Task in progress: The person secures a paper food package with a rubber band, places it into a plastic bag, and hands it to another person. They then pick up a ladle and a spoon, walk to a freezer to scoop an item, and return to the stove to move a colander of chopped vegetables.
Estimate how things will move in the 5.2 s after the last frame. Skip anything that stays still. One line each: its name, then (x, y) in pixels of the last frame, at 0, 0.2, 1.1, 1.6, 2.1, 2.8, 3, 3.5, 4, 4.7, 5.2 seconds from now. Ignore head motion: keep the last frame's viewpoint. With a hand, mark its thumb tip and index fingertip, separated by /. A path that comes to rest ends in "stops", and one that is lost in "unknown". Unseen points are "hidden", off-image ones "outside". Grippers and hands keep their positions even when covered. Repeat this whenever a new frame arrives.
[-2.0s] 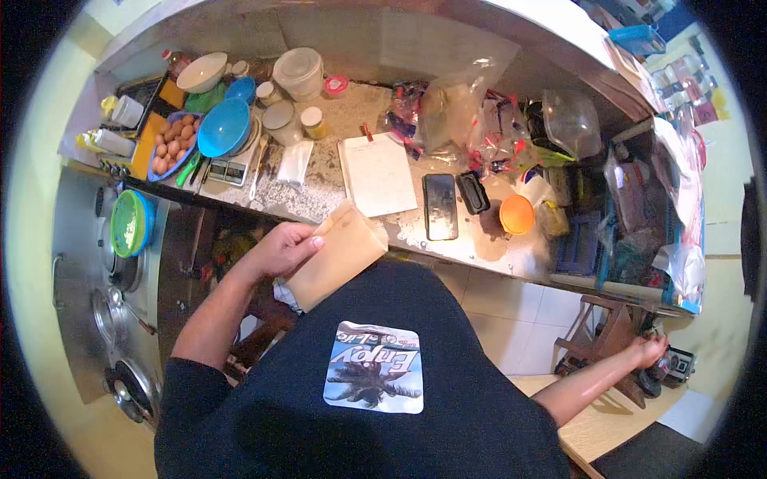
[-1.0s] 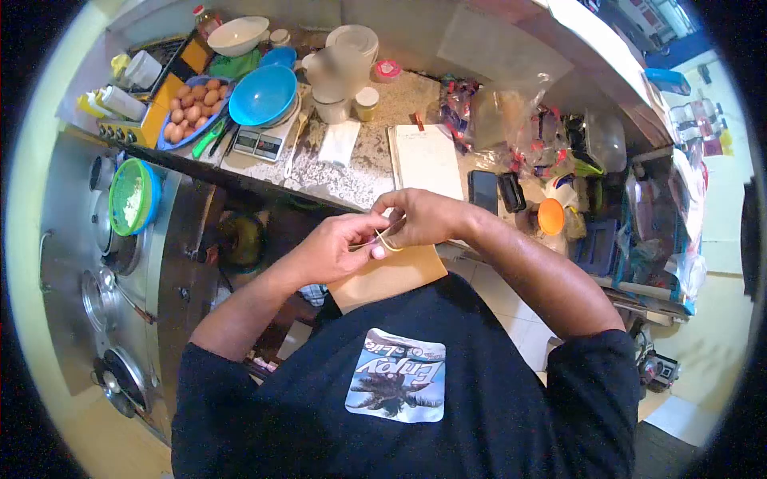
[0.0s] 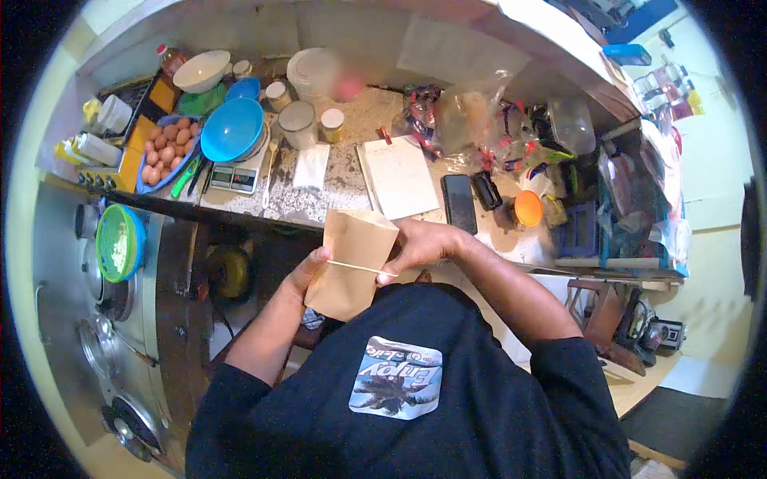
brown paper food package: (352, 263) (328, 245) (438, 232) (421, 233) (404, 182) (391, 186) stops
yellow rubber band: (360, 267) (342, 251) (442, 223) (396, 233) (394, 214) (392, 189) (392, 182) stops
black smartphone: (459, 204) (459, 204) (459, 204) (459, 204) (459, 204) (459, 204) (463, 193) (460, 197) (466, 218) (482, 197) (474, 195)
left hand: (326, 245)/(366, 236) (295, 233)/(360, 202) (431, 277)/(437, 182) (416, 250)/(413, 214) (401, 180)/(391, 169) (426, 175)/(422, 166) (477, 203)/(452, 174) (478, 200)/(453, 163) (477, 205)/(477, 195) (463, 157)/(502, 185) (454, 152)/(493, 183)
right hand: (385, 280)/(371, 255) (393, 256)/(394, 248) (471, 256)/(483, 212) (431, 260)/(445, 229) (526, 187)/(532, 165) (618, 190)/(617, 181) (624, 175)/(624, 163) (624, 182)/(625, 183) (632, 178)/(631, 177) (625, 186)/(626, 188) (630, 186)/(633, 183)

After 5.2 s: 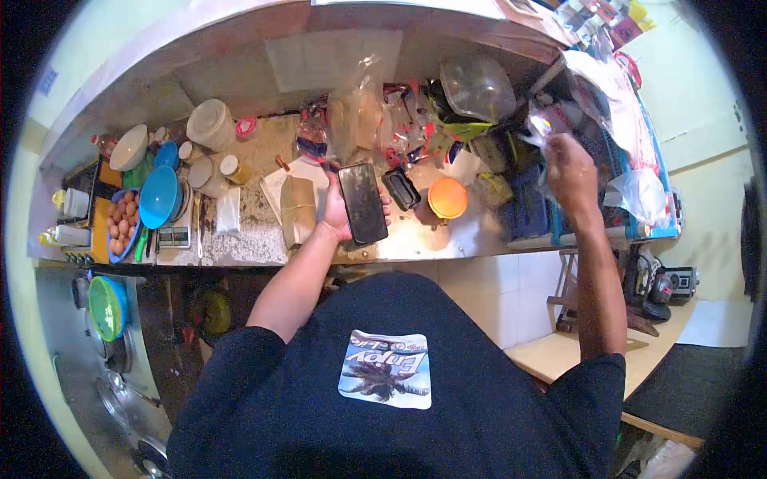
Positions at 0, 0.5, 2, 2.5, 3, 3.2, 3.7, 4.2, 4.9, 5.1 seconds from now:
translucent plastic carrier bag: (542, 153) (536, 156) (351, 257) (302, 268) (263, 248) (270, 239) (234, 230) (233, 235) (216, 213) (227, 222)
left hand: (327, 168)/(381, 186) (327, 168)/(377, 181) (354, 273)/(367, 245) (276, 288)/(312, 253) (196, 283)/(247, 237) (232, 266)/(247, 240) (216, 224)/(212, 212) (211, 213)/(207, 203) (192, 215)/(186, 209) (198, 214)/(193, 214)
right hand: (556, 141)/(559, 136) (550, 142)/(555, 138) (365, 280)/(348, 269) (304, 234)/(291, 201) (306, 218)/(310, 163) (313, 205)/(319, 161) (254, 202)/(264, 173) (223, 213)/(237, 207) (266, 197)/(287, 178) (290, 205)/(305, 200)

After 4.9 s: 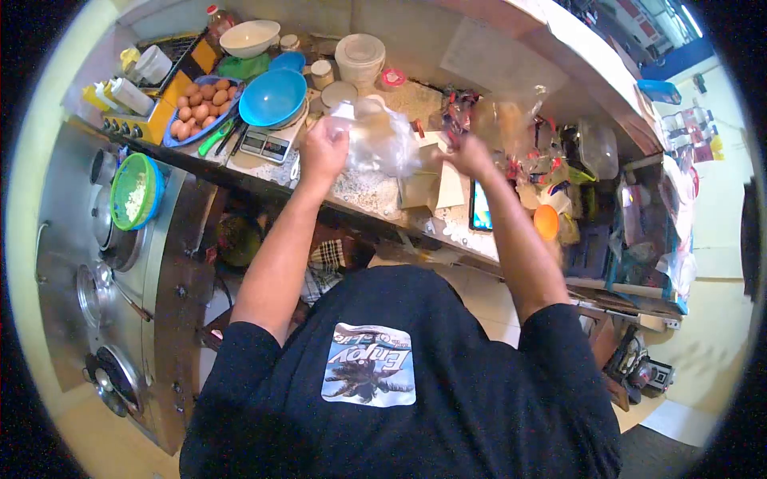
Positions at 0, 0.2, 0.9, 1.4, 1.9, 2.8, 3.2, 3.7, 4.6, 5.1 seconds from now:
brown paper food package: (421, 182) (422, 176) (417, 214) (400, 198) (408, 201) (413, 187) stops
yellow rubber band: hidden (423, 172) (393, 191) hidden hidden hidden hidden hidden hidden hidden
translucent plastic carrier bag: (378, 141) (370, 156) (399, 153) (394, 169) (401, 189) (351, 140) (340, 142) (327, 152) (343, 146) (397, 178)
small packet of crackers: hidden hidden hidden hidden hidden hidden hidden hidden (547, 316) (497, 178)
left hand: (347, 130)/(341, 120) (344, 132)/(335, 129) (394, 139)/(392, 136) (384, 191)/(384, 193) (402, 209)/(406, 213) (406, 156)/(414, 153) (407, 159)/(410, 151) (375, 169)/(379, 152) (402, 159)/(405, 143) (418, 180)/(419, 165)
right hand: (428, 152)/(444, 145) (426, 170)/(437, 171) (435, 188)/(418, 191) (436, 184)/(425, 185) (441, 177)/(434, 179) (510, 293)/(507, 289) (525, 276)/(528, 273) (529, 267)/(534, 265) (555, 319)/(549, 310) (506, 203)/(519, 174)

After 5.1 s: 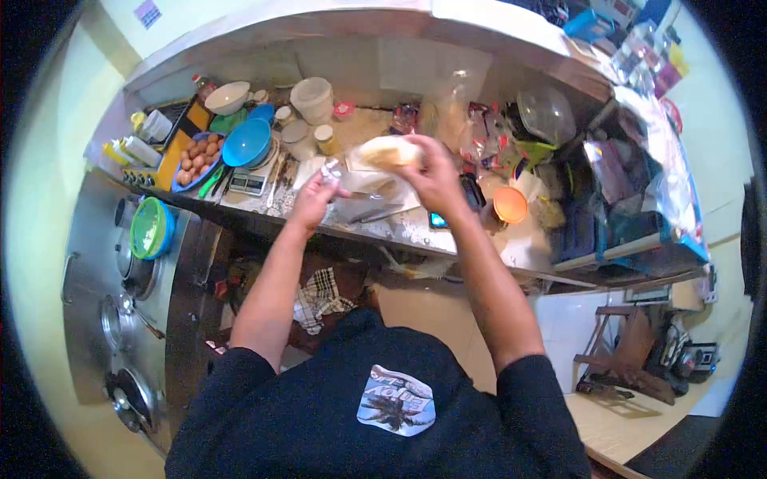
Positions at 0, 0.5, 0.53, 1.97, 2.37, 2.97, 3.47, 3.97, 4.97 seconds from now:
brown paper food package: (372, 192) (372, 192) (372, 192) hidden hidden outside stops
translucent plastic carrier bag: (366, 198) (372, 200) (371, 195) hidden hidden outside stops
small packet of crackers: (388, 153) (363, 162) (356, 162) hidden hidden hidden hidden hidden hidden
cup with orange lid: (509, 205) (509, 205) (509, 205) (509, 205) (509, 205) (509, 205) (506, 202) (527, 208) hidden
brownish banknotes: hidden hidden hidden hidden hidden hidden hidden (500, 23) (508, 7)
left hand: (337, 179)/(341, 167) (328, 162)/(336, 152) (321, 155)/(330, 146) unknown
right hand: (403, 173)/(414, 145) (357, 195)/(371, 178) (357, 189)/(376, 171) unknown

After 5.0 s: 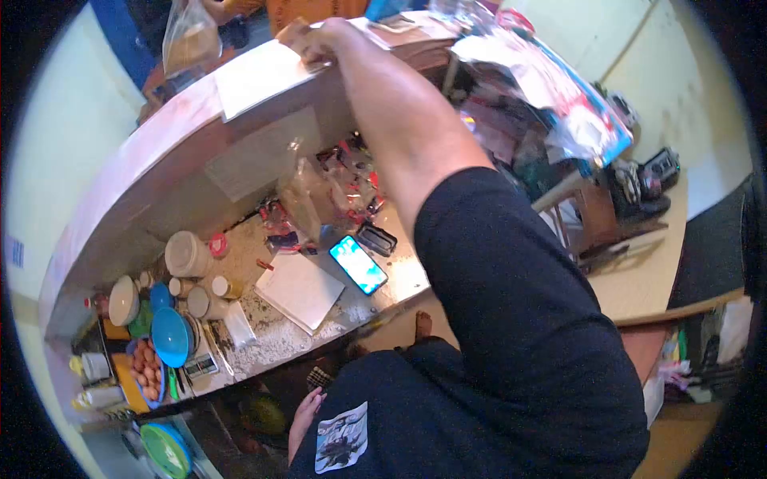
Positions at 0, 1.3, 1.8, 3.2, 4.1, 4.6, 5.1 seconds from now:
brownish banknotes: (296, 36) (531, 219) (539, 257) hidden hidden hidden hidden
small cash drawer: hidden (520, 224) (522, 249) (528, 241) (516, 233) hidden hidden
left hand: (318, 394)/(319, 386) (516, 316)/(505, 307) (509, 320)/(499, 312) (490, 326)/(483, 316) (441, 333)/(441, 324) (320, 360)/(326, 350) (283, 402)/(288, 394)
right hand: (307, 61)/(313, 47) (526, 215)/(520, 209) (539, 262)/(536, 253) (520, 245)/(517, 237) (526, 229)/(527, 227) (389, 255)/(393, 247) (313, 200)/(318, 190)

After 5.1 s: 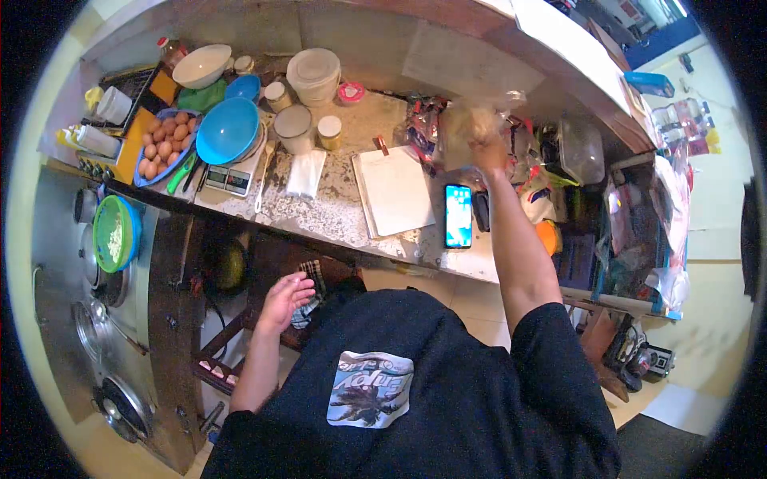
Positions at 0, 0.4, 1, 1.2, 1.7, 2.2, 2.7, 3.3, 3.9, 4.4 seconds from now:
dark wooden chair: (258, 317) (258, 317) (271, 322) (273, 325) (273, 325) (270, 325) (273, 323) (271, 330) stops
small black case: (482, 211) (482, 211) (482, 211) (482, 211) (482, 211) (482, 211) (482, 211) (484, 212) (488, 219) (488, 236)
left hand: (294, 277)/(303, 272) (291, 263)/(300, 259) (245, 324)/(235, 319) (241, 360)/(218, 352) (258, 381)/(225, 382) (270, 395)/(249, 391) (273, 395)/(251, 389) (273, 395)/(255, 388) (272, 394)/(260, 388) (266, 394)/(256, 389)
right hand: (470, 138)/(478, 135) (485, 141)/(486, 143) (466, 131)/(476, 129) (484, 149)/(494, 142) (460, 265)/(479, 242) (408, 272)/(422, 242) (389, 230)/(403, 204) (481, 221)/(490, 207) (485, 224)/(490, 213) (356, 289)/(351, 273)

